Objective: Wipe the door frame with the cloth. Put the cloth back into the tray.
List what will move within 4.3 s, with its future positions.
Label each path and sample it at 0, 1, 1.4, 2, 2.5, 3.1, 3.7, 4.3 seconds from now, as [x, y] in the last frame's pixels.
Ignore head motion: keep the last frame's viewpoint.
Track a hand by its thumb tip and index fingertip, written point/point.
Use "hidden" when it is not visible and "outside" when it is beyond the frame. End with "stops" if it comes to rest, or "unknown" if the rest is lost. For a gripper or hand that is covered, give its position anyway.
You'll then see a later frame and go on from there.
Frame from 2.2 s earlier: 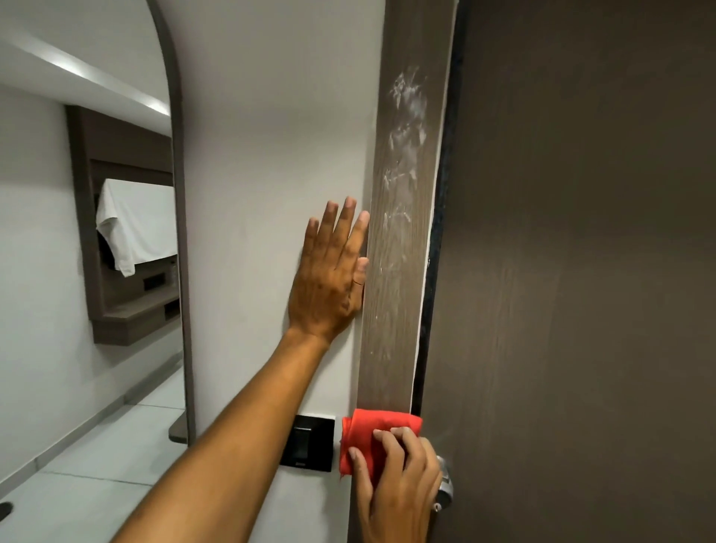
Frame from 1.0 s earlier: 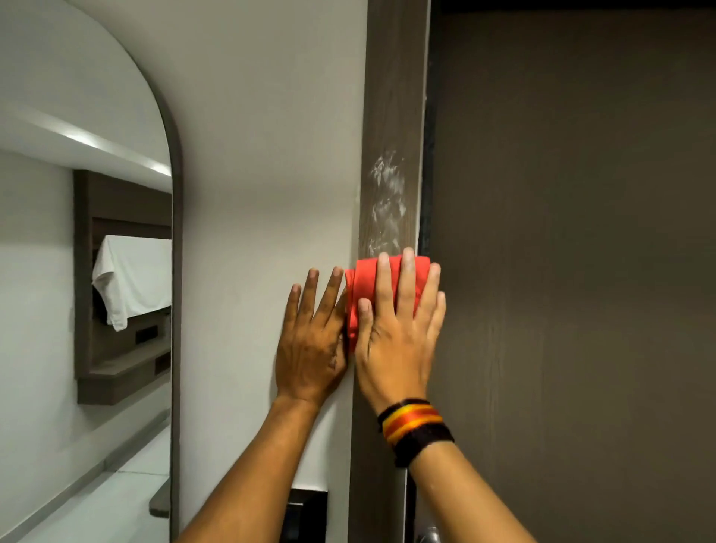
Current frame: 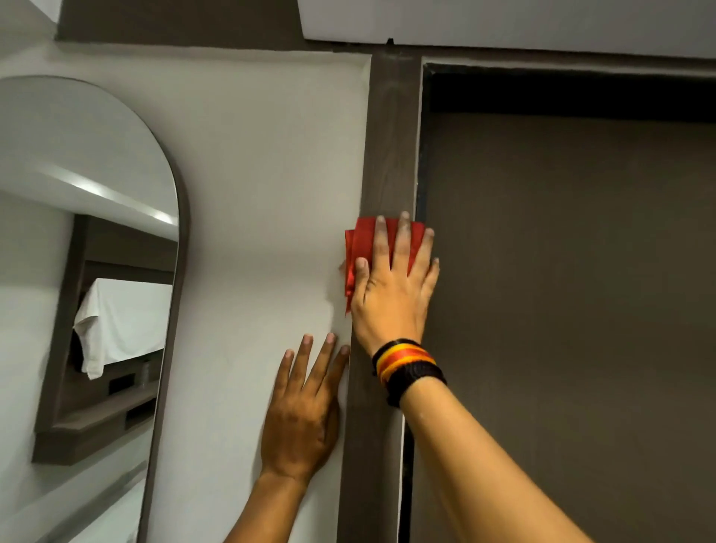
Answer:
folded red cloth: [384, 260] [392, 131] [389, 144] [383, 269] outside outside hidden hidden
left hand: [327, 387]/[337, 345] [341, 388]/[338, 344] [339, 388]/[342, 347] [307, 388]/[297, 345] outside/[336, 502] outside unknown
right hand: [366, 261]/[388, 222] [374, 129]/[390, 93] [374, 142]/[387, 108] [363, 277]/[381, 239] outside/[364, 522] outside unknown

